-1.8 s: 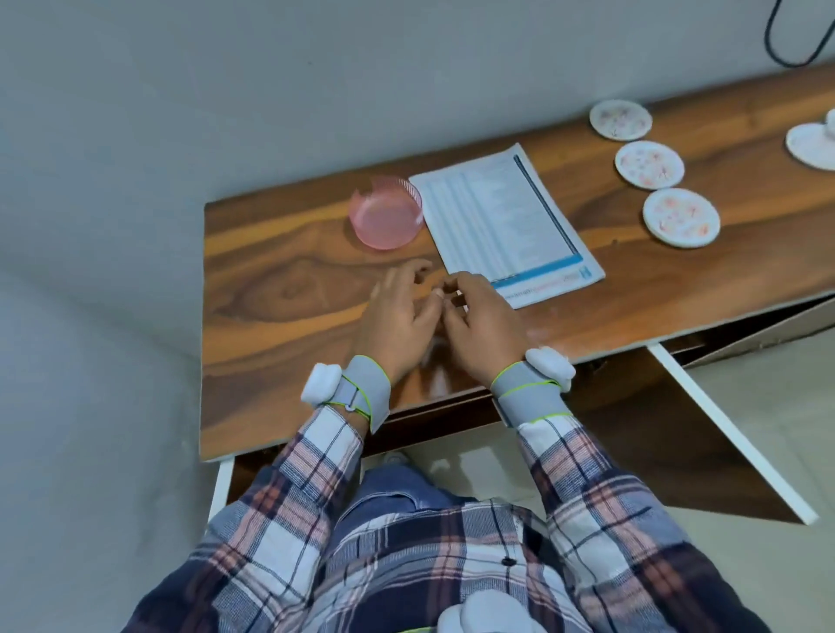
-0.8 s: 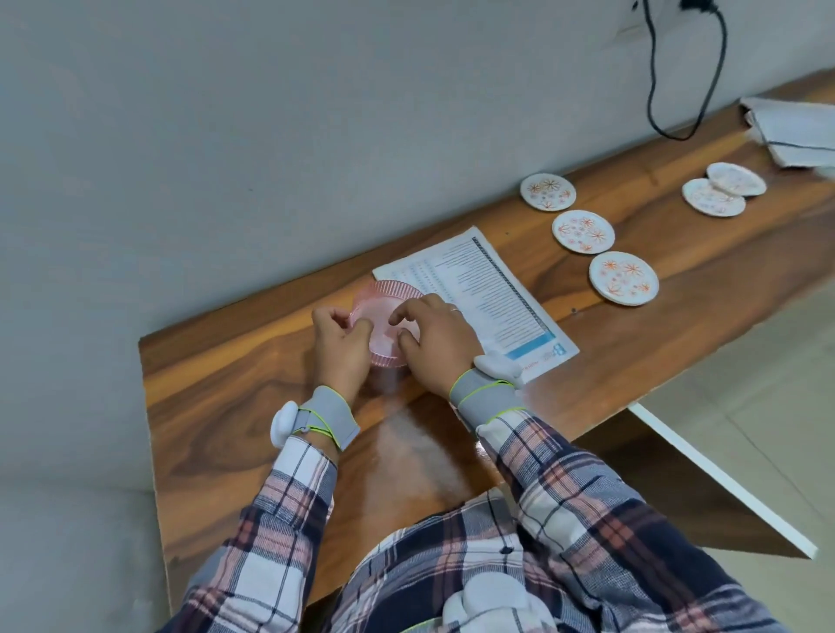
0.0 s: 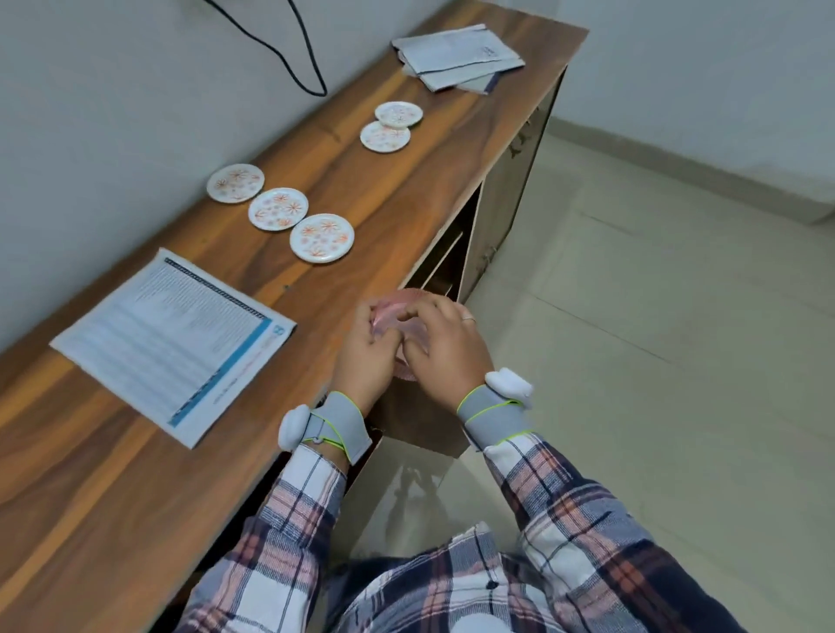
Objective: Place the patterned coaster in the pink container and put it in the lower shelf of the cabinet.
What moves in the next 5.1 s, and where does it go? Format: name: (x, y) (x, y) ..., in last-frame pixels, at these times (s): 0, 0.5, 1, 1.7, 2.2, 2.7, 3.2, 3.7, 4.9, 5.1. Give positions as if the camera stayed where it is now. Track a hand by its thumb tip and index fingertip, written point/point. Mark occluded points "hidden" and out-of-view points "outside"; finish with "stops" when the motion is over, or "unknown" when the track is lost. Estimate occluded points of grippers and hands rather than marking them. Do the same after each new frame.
pink round container: (399, 332) (509, 288) (471, 242) (436, 209) (345, 260) (345, 246) (349, 237) (357, 240) (331, 225) (330, 226)
white floral coaster: (322, 238) (322, 238) (322, 238) (322, 238) (315, 235) (345, 211) (338, 164) (335, 232) (327, 244) (325, 244)
white floral coaster: hidden hidden hidden hidden hidden hidden (356, 171) (356, 171) (341, 171) (326, 168)
left hand: (399, 332)/(399, 302) (486, 289)/(476, 271) (446, 250)/(436, 238) (397, 228)/(390, 219) (303, 285)/(312, 283) (304, 268)/(302, 271) (310, 259)/(304, 260) (307, 255)/(307, 248) (306, 257)/(291, 248) (298, 246)/(290, 246)
right hand: (411, 343)/(404, 322) (507, 289)/(488, 268) (469, 244)/(446, 233) (419, 206)/(396, 210) (342, 239)/(318, 245) (360, 229)/(342, 206) (345, 183)/(334, 156) (363, 246)/(324, 226) (339, 192)/(323, 179) (335, 200)/(310, 184)

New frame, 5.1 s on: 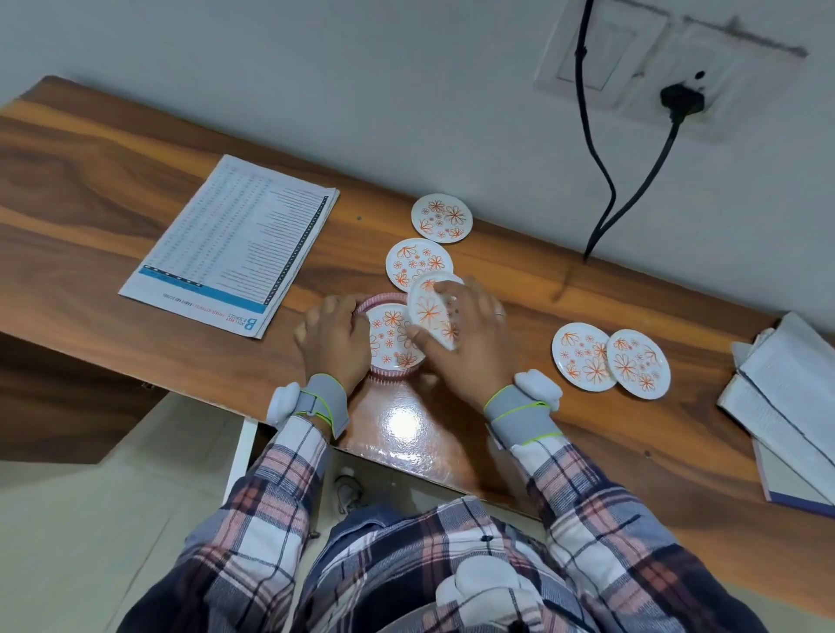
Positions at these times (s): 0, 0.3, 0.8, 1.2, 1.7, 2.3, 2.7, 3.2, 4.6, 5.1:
pink round container: (389, 338) (388, 334) (383, 326) (396, 332) (406, 324) (407, 318) (407, 304) (411, 304) (420, 309) (503, 352)
white floral coaster: (437, 309) (399, 328) (385, 322) (394, 327) (404, 321) (407, 316) hidden hidden hidden hidden
white floral coaster: (419, 264) (419, 264) (419, 264) (430, 274) (462, 281) (428, 281) (410, 305) (412, 308) hidden hidden
white floral coaster: (441, 218) (441, 218) (441, 218) (441, 218) (441, 218) (441, 218) (441, 218) (440, 217) (421, 309) (499, 350)
left hand: (356, 311)/(365, 302) (361, 302)/(368, 300) (355, 306)/(366, 293) (365, 302)/(378, 291) (373, 293)/(386, 287) (378, 281)/(389, 273) (382, 273)/(386, 271) (381, 285)/(386, 272) (398, 285)/(398, 279) (484, 313)/(483, 312)
right hand: (406, 335)/(431, 297) (375, 356)/(393, 308) (379, 322)/(388, 290) (435, 288)/(433, 290) (448, 307)/(468, 309) (417, 312)/(428, 291) (402, 339)/(411, 326) (442, 260)/(431, 238) (424, 328)/(423, 327) (553, 381)/(564, 354)

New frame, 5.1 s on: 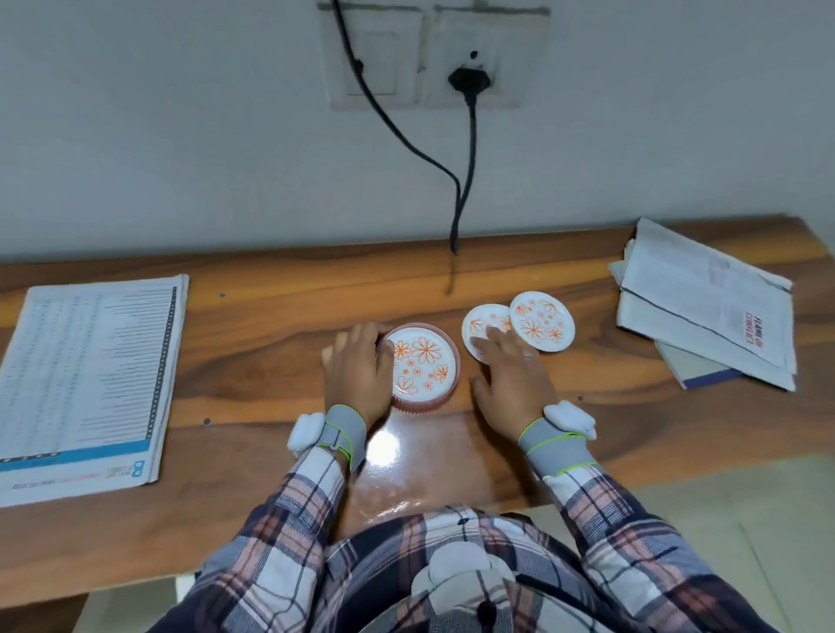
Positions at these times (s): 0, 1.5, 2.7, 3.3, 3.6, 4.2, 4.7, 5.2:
pink round container: (420, 368) (472, 357) (477, 368) (448, 438) (404, 523) outside outside outside
white floral coaster: (493, 333) (471, 354) hidden hidden hidden hidden hidden hidden
white floral coaster: (541, 321) (550, 320) (478, 363) (448, 439) (406, 525) outside outside outside
left hand: (385, 340)/(386, 338) (440, 329)/(442, 324) (444, 354)/(442, 336) (426, 437)/(411, 415) (375, 527)/(360, 497) outside outside outside
right hand: (475, 374)/(476, 342) (535, 358)/(542, 334) (475, 417)/(482, 368) (449, 498)/(439, 420) (416, 592)/(393, 502) outside outside outside

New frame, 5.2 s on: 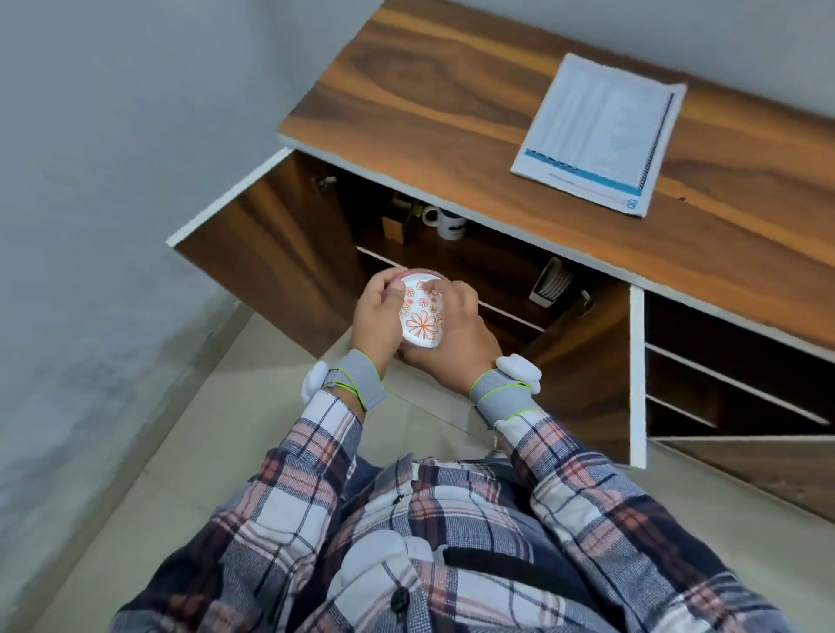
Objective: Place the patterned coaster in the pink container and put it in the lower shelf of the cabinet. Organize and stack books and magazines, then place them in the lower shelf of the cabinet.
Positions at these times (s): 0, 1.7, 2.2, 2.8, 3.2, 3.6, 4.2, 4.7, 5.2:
pink round container: (420, 307) (456, 293) (492, 264) (498, 260) stops
white floral coaster: (420, 309) (457, 293) (494, 262) (499, 257) stops
magazine with blue-striped table page and colorful crowd photo: (600, 134) (600, 134) (600, 134) (600, 134) (600, 134) (600, 134) (600, 134) (600, 134) (628, 113)
left hand: (396, 286)/(408, 274) (460, 279)/(458, 283) (474, 269)/(475, 268) (448, 294)/(458, 295) (428, 309)/(437, 312) (464, 286)/(454, 285) (533, 231)/(530, 233) (562, 173)/(562, 156) (648, 142)/(626, 142)
right hand: (393, 350)/(429, 288) (435, 291)/(474, 298) (471, 276)/(501, 271) (449, 292)/(468, 285) (422, 307)/(439, 294) (450, 286)/(462, 277) (525, 234)/(538, 223) (609, 186)/(651, 185) (637, 176)/(649, 153)

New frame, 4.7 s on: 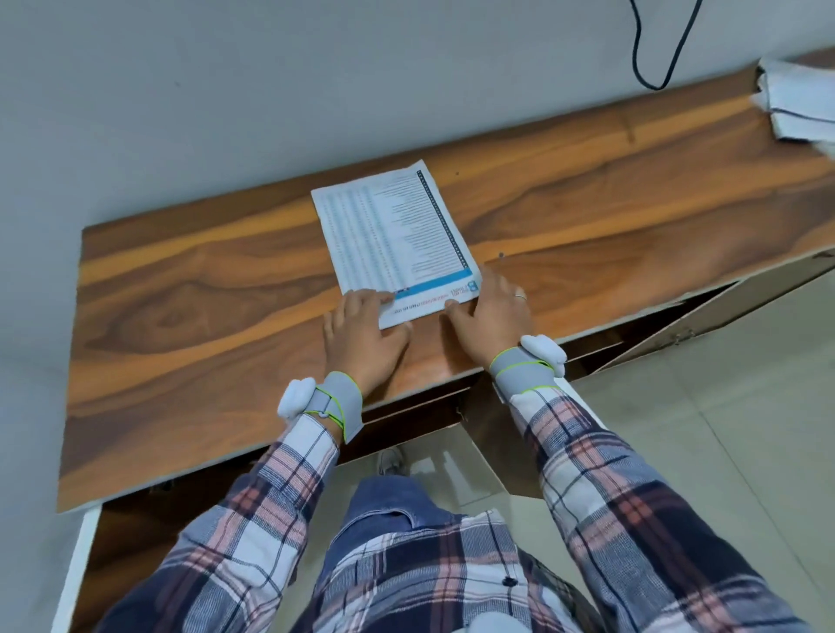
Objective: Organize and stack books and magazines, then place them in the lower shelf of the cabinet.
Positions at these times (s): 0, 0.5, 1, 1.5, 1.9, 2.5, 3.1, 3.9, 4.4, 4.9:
magazine with blue-striped table page and colorful crowd photo: (397, 244) (415, 233) (445, 199) (727, 260) (798, 330) (805, 266) outside (748, 174) (761, 177) (761, 177)
magazine with dark cover and red-headline text page: (802, 89) (802, 89) (802, 89) (802, 89) (802, 89) (802, 89) (802, 89) (802, 89) (802, 89) (820, 107)
left hand: (409, 321)/(393, 299) (454, 253)/(430, 249) (465, 231)/(473, 248) (705, 334)/(723, 343) (802, 361)/outside outside outside (748, 179)/(734, 169) outside/(815, 117) outside/(816, 121)
right hand: (452, 300)/(479, 272) (467, 280)/(462, 260) (487, 264)/(492, 251) (812, 354)/(758, 340) outside/(815, 369) outside outside (771, 174)/(752, 178) outside outside

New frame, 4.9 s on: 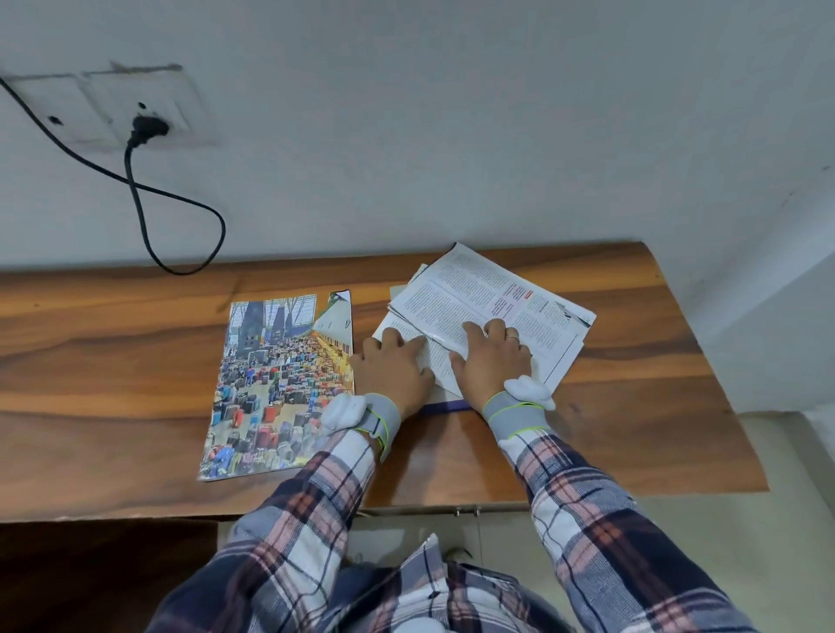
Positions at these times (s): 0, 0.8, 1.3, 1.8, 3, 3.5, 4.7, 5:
magazine with dark cover and red-headline text page: (493, 313) (439, 282) (343, 316) (293, 361) (283, 301) (254, 315) (253, 343) (273, 345)
left hand: (424, 366)/(420, 337) (423, 295)/(380, 265) (272, 290)/(259, 292) (222, 374)/(203, 369) (262, 355)/(257, 314) (228, 357)/(231, 339) (225, 300)/(229, 299) (219, 341)/(229, 334)
right hand: (454, 350)/(469, 325) (475, 309)/(457, 285) (332, 251)/(317, 233) (268, 372)/(268, 352) (263, 331)/(270, 314) (247, 329)/(259, 320) (250, 293)/(245, 273) (263, 325)/(258, 286)

